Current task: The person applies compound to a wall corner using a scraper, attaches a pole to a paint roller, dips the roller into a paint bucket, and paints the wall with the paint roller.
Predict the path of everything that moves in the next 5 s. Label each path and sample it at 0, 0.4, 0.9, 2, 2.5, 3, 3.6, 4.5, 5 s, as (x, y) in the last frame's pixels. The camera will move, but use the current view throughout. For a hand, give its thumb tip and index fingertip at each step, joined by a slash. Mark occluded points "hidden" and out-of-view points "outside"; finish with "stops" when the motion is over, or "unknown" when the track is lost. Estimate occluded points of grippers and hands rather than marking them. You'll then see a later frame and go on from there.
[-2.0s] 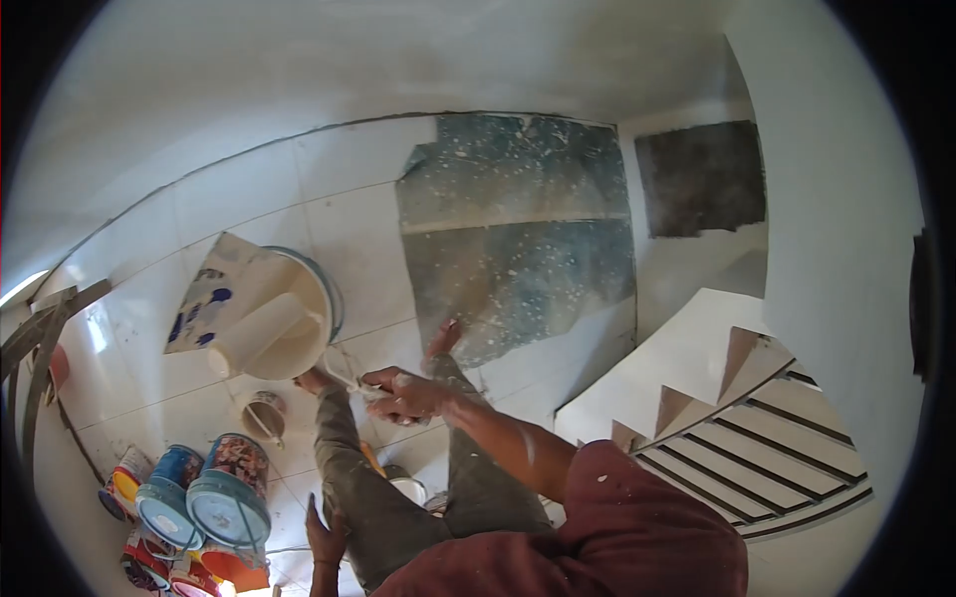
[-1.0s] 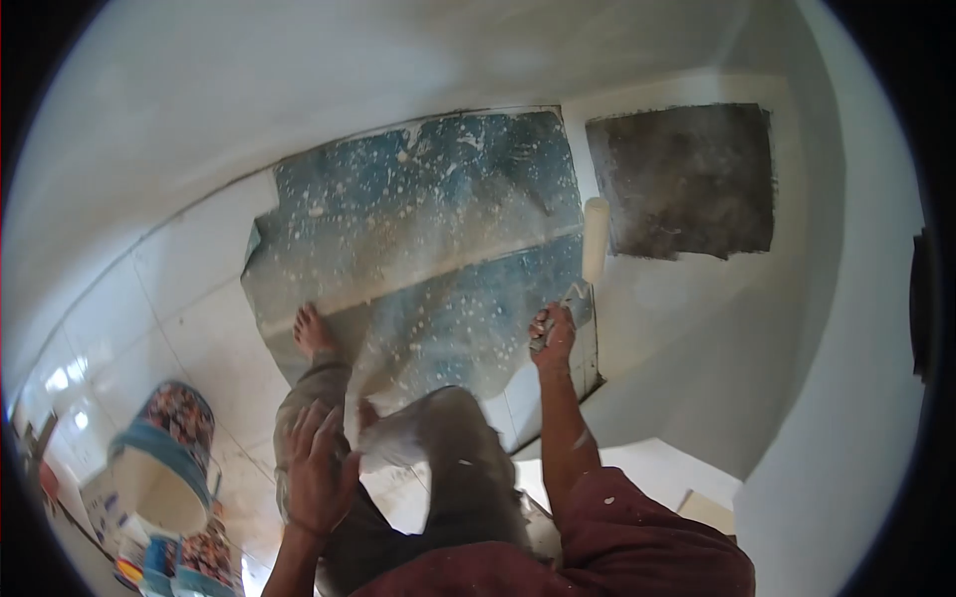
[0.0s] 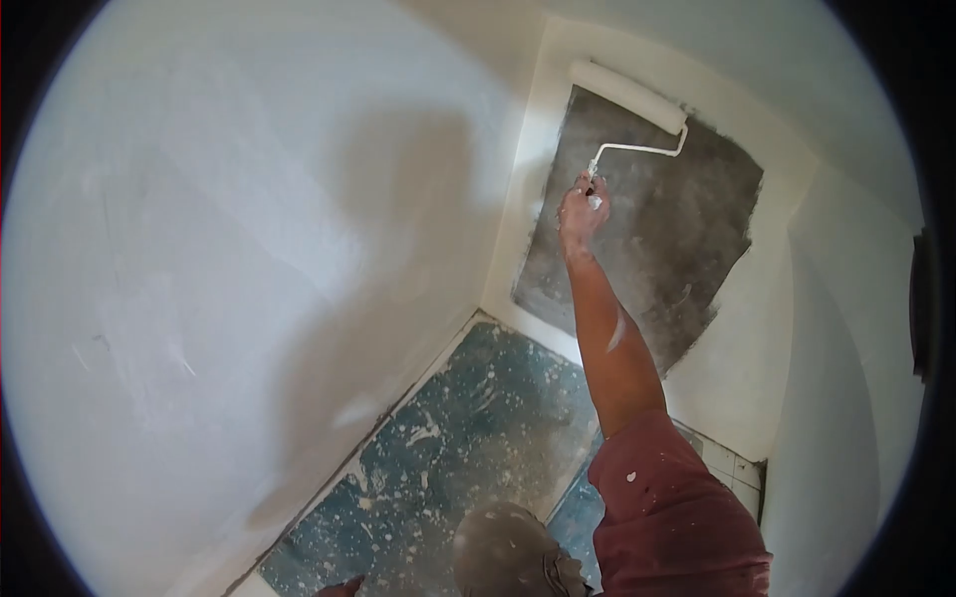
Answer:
white paint roller: (627, 99) (550, 312) (531, 321) (641, 78) (622, 248) (586, 345) (724, 164) (636, 363) (691, 292)
left hand: outside/(360, 575) outside/(363, 583) outside/(354, 589) (367, 588)/(362, 571) (366, 588)/(362, 578) (363, 591)/(357, 580) (372, 590)/(365, 581) (367, 588)/(362, 581) (374, 579)/(371, 573)
right hand: (582, 183)/(576, 189) (523, 361)/(519, 367) (495, 354)/(491, 360) (613, 145)/(617, 155) (594, 316)/(590, 322) (573, 378)/(565, 389) (688, 228)/(676, 242) (622, 405)/(613, 416) (670, 360)/(660, 369)

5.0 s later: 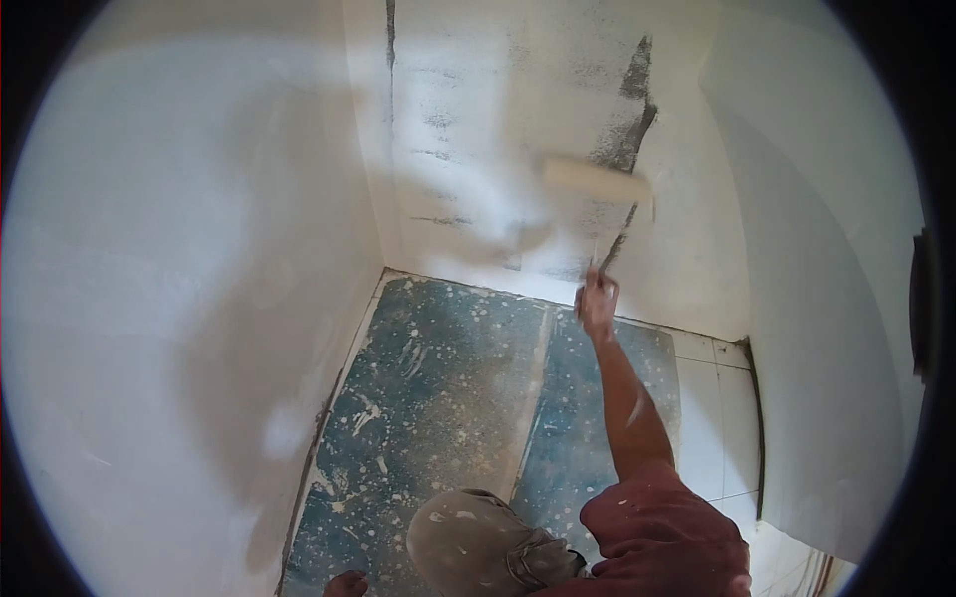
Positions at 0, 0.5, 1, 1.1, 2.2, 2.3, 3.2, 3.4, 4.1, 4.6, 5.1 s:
white paint roller: (596, 182) (638, 30) (607, 232) (599, 251) (644, 178) (630, 204) (599, 25) (586, 130) (614, 35) (578, 253) (589, 249)
left hand: (364, 583)/(364, 576) (366, 576)/(365, 568) (365, 580)/(365, 573) (363, 579)/(363, 573) (362, 568)/(358, 561) (362, 569)/(358, 561) (355, 571)/(351, 562) (359, 571)/(355, 563) (360, 568)/(353, 560) stops
right hand: (592, 266)/(585, 279) (639, 123)/(626, 144) (605, 301)/(596, 318) (599, 317)/(590, 333) (628, 287)/(624, 304) (603, 321)/(604, 339) (591, 120)/(593, 131) (578, 217)/(573, 223) (614, 132)/(616, 142) (576, 318)/(569, 329) (581, 318)/(579, 326)

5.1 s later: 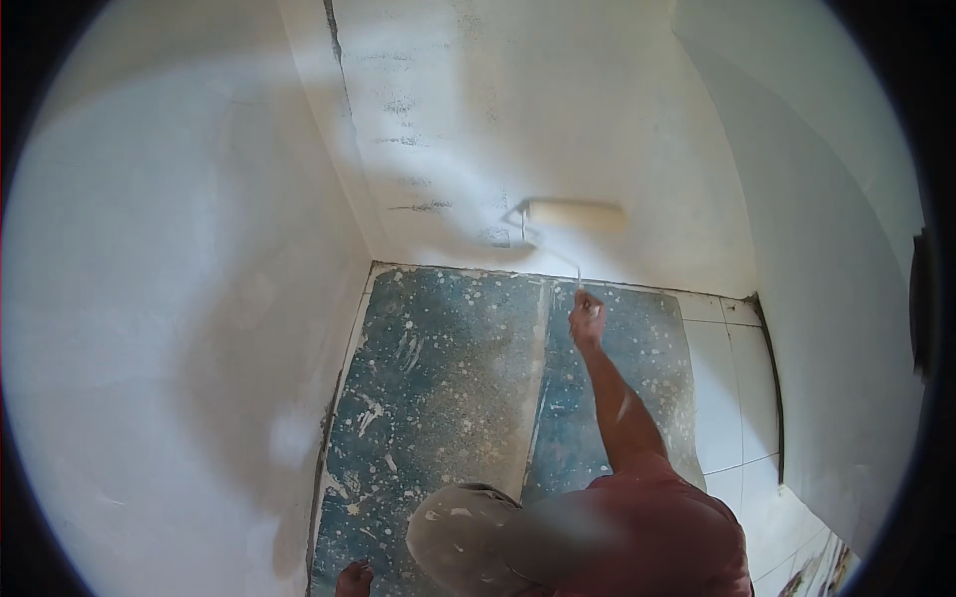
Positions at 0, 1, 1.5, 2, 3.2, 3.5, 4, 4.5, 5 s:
white paint roller: (577, 218) (581, 254) (629, 107) (563, 192) (500, 236) (493, 236) (443, 10) (427, 33) (438, 217)
left hand: (370, 572)/(366, 561) (368, 569)/(366, 560) (374, 563)/(371, 553) (375, 562)/(371, 556) (369, 570)/(363, 560) (357, 572)/(350, 563) (355, 568)/(351, 562) (341, 573)/(334, 562) (344, 596)/(335, 585)
right hand: (576, 291)/(575, 300) (585, 313)/(578, 322) (621, 201)/(607, 212) (551, 270)/(546, 279) (496, 302)/(502, 309) (488, 298)/(496, 304) (449, 104)/(466, 114) (425, 131)/(441, 129) (430, 282)/(439, 285)

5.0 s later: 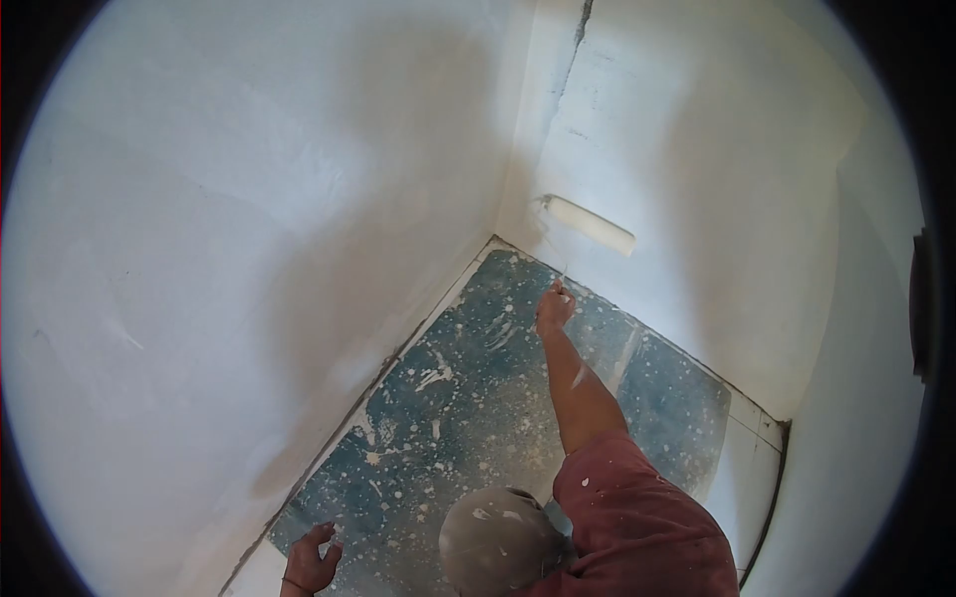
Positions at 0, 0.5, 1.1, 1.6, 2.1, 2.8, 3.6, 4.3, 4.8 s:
white paint roller: (590, 225) (585, 233) outside (606, 72) (546, 225) (538, 249) (563, 194) outside (623, 25)
left hand: (341, 547)/(334, 531) (343, 554)/(333, 535) (339, 549)/(332, 526) (330, 553)/(324, 530) (328, 576)/(318, 555) (339, 566)/(328, 546) (339, 563)/(328, 542) stops
right hand: (557, 279)/(561, 285) (549, 279)/(547, 286) (600, 51)/(597, 66) (570, 145)/(584, 151) (517, 268)/(508, 274) (510, 288)/(504, 295) (520, 251)/(511, 253) (615, 20)/(611, 35) (588, 94)/(587, 102)

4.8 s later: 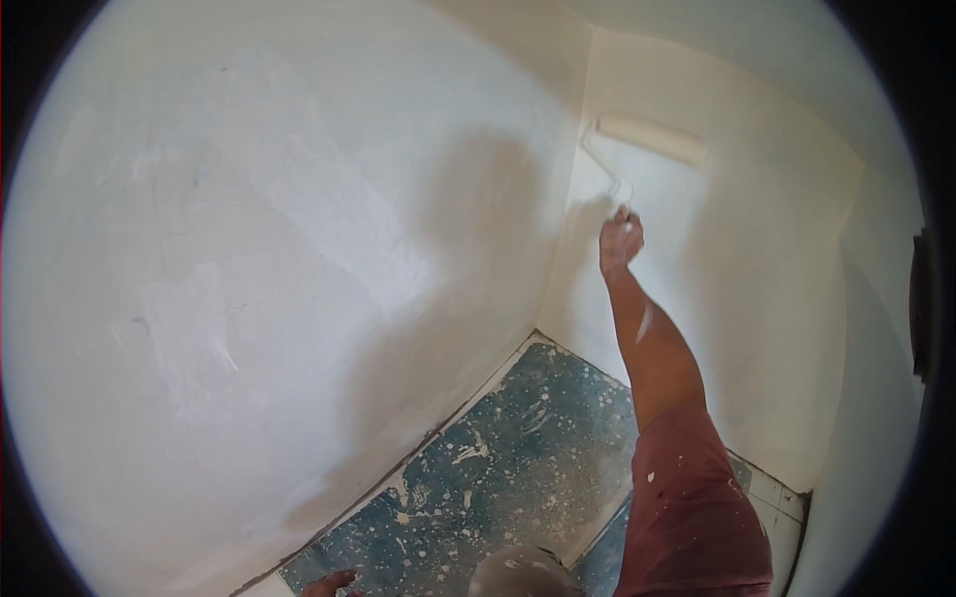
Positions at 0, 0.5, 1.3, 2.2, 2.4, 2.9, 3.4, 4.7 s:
white paint roller: (651, 140) (628, 204) (613, 351) (739, 109) (737, 146) (736, 176) (642, 364) (761, 253)
left hand: (357, 594)/(350, 574) (371, 591)/(364, 573) (374, 594)/(367, 574) (363, 578)/(360, 558) (362, 577)/(360, 557) (367, 572)/(367, 555) (367, 582)/(364, 569) (378, 569)/(380, 560)
right hand: (622, 206)/(621, 213) (594, 269)/(592, 276) (577, 388)/(571, 394) (722, 178)/(714, 194) (718, 211)/(709, 227) (717, 249)/(706, 264) (621, 404)/(620, 412) (742, 321)/(729, 336)

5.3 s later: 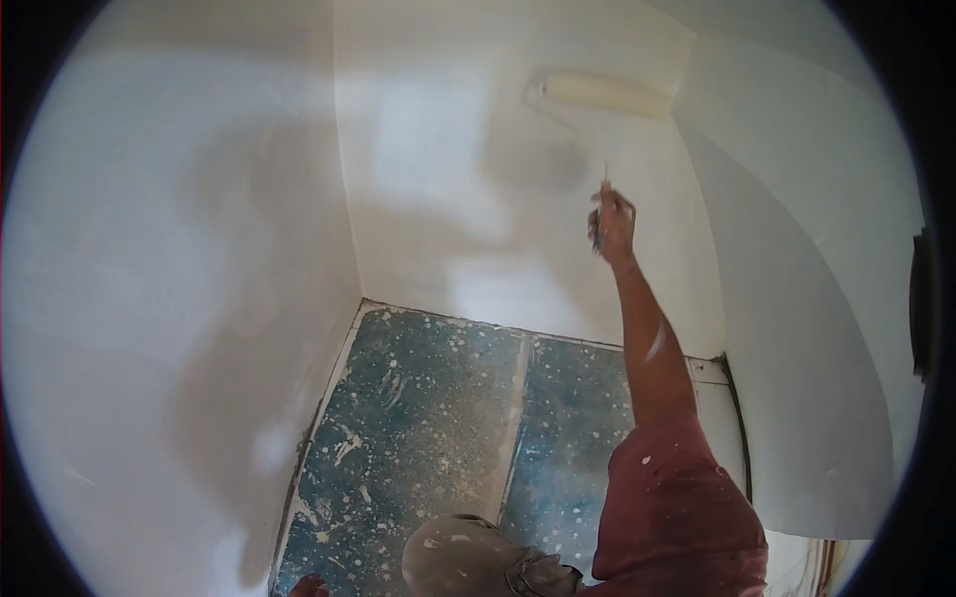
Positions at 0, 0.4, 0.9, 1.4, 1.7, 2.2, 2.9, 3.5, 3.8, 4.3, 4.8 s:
white paint roller: (606, 96) (589, 211) (592, 189) (612, 152) (610, 195) (566, 310) (621, 211) (592, 306) (579, 325) (371, 388) outside
left hand: (325, 590)/(323, 582) (328, 591)/(324, 583) (331, 585)/(329, 575) (333, 587)/(330, 577) (337, 585)/(335, 577) (335, 591)/(334, 585) (343, 583)/(339, 576) (346, 582)/(340, 573) (344, 589)/(333, 578) outside unknown
right hand: (605, 183)/(594, 202) (586, 286)/(577, 303) (591, 270)/(580, 287) (614, 241)/(603, 259) (607, 275)/(596, 291) (569, 363)/(561, 375) (613, 288)/(600, 301) (593, 363)/(586, 373) (584, 377)/(578, 386) (462, 453)/(465, 449) outside

